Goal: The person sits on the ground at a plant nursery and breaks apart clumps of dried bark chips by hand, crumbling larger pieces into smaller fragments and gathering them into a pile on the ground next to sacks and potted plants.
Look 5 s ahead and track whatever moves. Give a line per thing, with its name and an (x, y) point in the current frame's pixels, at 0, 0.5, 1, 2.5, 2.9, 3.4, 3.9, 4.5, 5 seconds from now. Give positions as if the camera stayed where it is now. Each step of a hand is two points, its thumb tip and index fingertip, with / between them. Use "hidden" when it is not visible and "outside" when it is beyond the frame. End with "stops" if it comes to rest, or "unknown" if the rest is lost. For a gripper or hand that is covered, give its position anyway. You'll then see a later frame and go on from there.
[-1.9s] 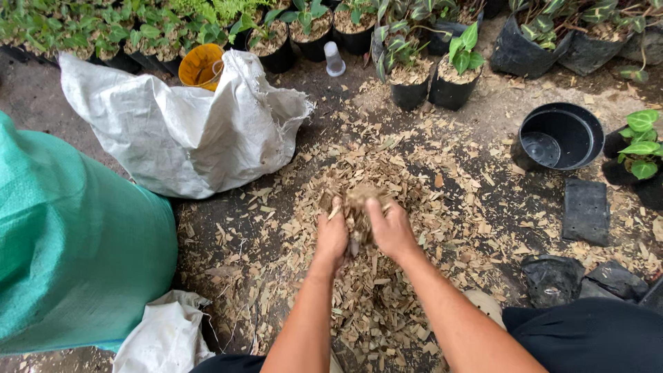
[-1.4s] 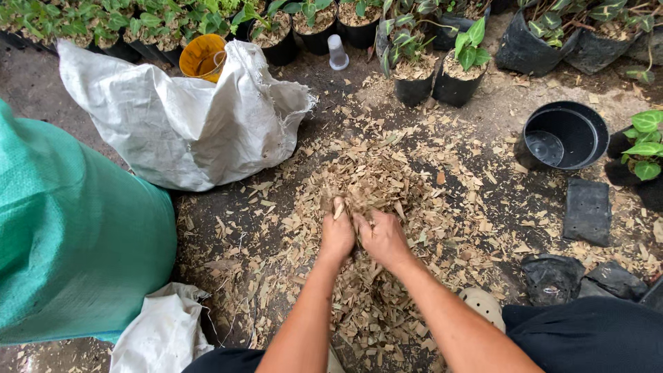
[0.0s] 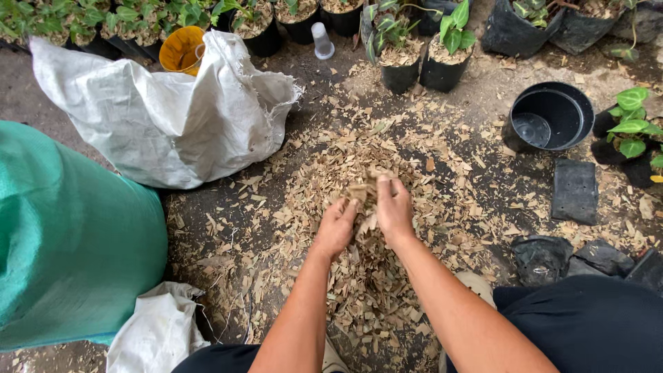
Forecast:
pile of dried bark chips: (363, 202) (356, 201) (357, 202) (338, 215) (338, 215) (351, 220) (365, 220) (357, 221) (368, 213)
small brown twig scrap: hidden hidden (353, 195) (112, 307) hidden hidden hidden hidden hidden
left hand: (358, 202)/(364, 209) (346, 202)/(350, 203) (347, 196)/(349, 202) (104, 323)/(100, 323) outside (287, 226)/(281, 228) (358, 277)/(344, 300) (336, 255)/(331, 270) (353, 242)/(324, 254)
right hand: (379, 178)/(371, 182) (362, 187)/(370, 188) (364, 188)/(366, 174) (352, 202)/(353, 205) (367, 205)/(374, 202) (383, 249)/(410, 236) (411, 195)/(432, 189) (363, 203)/(380, 186) (415, 202)/(427, 194)

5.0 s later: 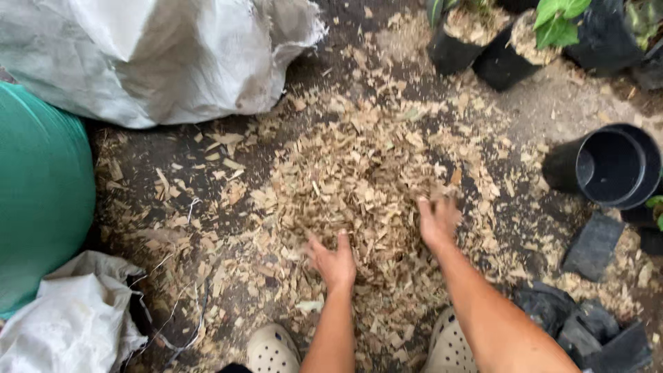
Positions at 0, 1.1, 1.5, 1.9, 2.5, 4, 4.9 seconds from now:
pile of dried bark chips: (365, 197) (347, 197) (348, 198) (352, 201) (351, 198) (346, 201) (352, 200)
left hand: (344, 228)/(305, 232) (351, 221)/(334, 218) (358, 215)/(336, 214) (364, 220)/(315, 216) (348, 232)/(350, 231) (326, 205)/(321, 204) (353, 215)/(352, 207)
right hand: (421, 198)/(432, 190) (385, 206)/(378, 188) (361, 210)/(380, 197) (359, 214)/(372, 198) (364, 213)/(354, 222) (360, 204)/(364, 199) (367, 207)/(362, 207)

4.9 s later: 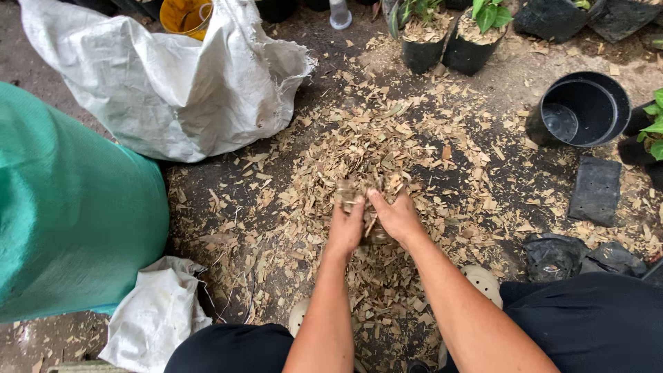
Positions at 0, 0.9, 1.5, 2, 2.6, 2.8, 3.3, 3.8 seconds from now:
woody scrap with thin stem: hidden hidden (361, 215) (356, 192) (118, 284) outside hidden hidden
left hand: (360, 198)/(361, 195) (363, 205)/(357, 214) (348, 204)/(332, 210) (356, 195)/(356, 186) (119, 298)/(105, 294) outside outside (294, 198)/(275, 209)
right hand: (374, 193)/(373, 197) (373, 183)/(379, 169) (367, 212)/(367, 204) (370, 194)/(365, 187) (386, 193)/(382, 190) (382, 189)/(388, 186) (409, 213)/(435, 213) (410, 208)/(428, 200)

